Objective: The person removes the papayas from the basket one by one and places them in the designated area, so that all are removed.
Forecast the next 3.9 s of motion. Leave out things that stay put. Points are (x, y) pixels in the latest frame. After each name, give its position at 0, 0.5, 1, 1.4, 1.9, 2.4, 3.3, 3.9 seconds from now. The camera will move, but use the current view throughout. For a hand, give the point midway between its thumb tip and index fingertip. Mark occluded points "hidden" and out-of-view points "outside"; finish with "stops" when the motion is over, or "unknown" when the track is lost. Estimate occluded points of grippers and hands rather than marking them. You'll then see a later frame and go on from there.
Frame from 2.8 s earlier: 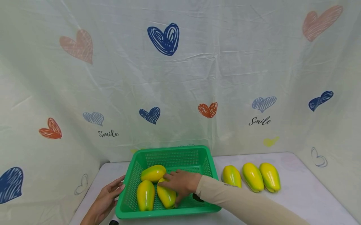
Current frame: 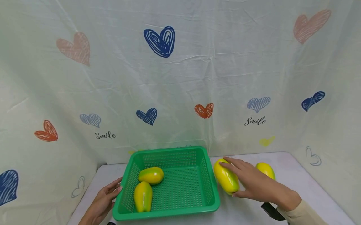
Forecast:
yellow-green papaya: (226, 176) (232, 193) (233, 207) (235, 210) (237, 211) (237, 210) (237, 211) (236, 213)
right hand: (224, 181) (230, 200) (227, 214) (229, 218) (230, 218) (229, 218) (230, 219) (234, 214)

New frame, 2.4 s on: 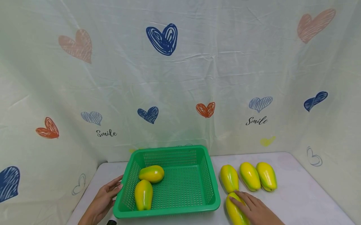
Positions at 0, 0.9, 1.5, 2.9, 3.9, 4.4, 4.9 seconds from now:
right hand: (230, 217) (231, 218) (234, 214) (195, 179) (165, 180) (155, 189) (146, 196)

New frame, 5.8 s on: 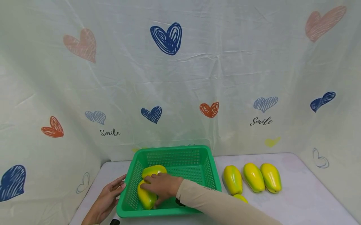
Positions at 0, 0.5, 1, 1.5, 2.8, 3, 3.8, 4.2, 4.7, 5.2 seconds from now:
yellow-green papaya: (147, 194) (147, 195) (148, 196) (151, 196) (188, 172) (199, 167) (238, 175) (251, 183) (261, 195) (264, 205)
right hand: (144, 201) (143, 201) (144, 202) (147, 201) (184, 175) (196, 172) (235, 178) (249, 188) (259, 201) (262, 210)

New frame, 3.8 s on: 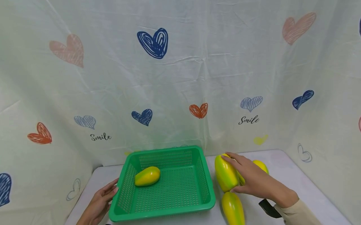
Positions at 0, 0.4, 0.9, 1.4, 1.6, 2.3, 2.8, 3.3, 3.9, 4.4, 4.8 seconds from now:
yellow-green papaya: (227, 173) (240, 180) (250, 191) (253, 201) (254, 203) (257, 206) (257, 207) (256, 206) (253, 205) stops
right hand: (225, 175) (238, 184) (249, 197) (252, 205) (252, 208) (251, 213) (250, 213) (250, 213) (251, 211) (247, 199) (232, 187)

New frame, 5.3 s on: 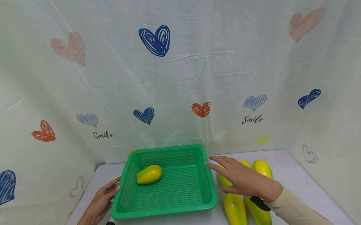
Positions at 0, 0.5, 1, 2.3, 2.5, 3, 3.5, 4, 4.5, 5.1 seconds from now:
yellow-green papaya: (149, 175) (149, 175) (149, 175) (149, 175) (149, 175) (149, 177) (148, 181) (147, 186) (148, 187) (156, 181)
right hand: (211, 179) (192, 175) (175, 175) (155, 179) (154, 180) (151, 180) (146, 185) (142, 191) (142, 194) (149, 187)

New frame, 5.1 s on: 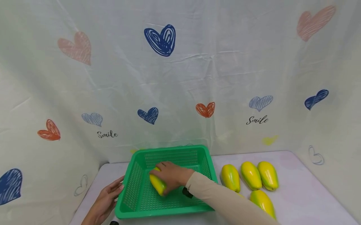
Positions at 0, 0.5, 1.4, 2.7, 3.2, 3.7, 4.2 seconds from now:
yellow-green papaya: (159, 181) (173, 176) (205, 171) (256, 180) (271, 189) (281, 199) (284, 206)
right hand: (153, 187) (167, 180) (200, 177) (252, 188) (267, 197) (278, 205) (280, 212)

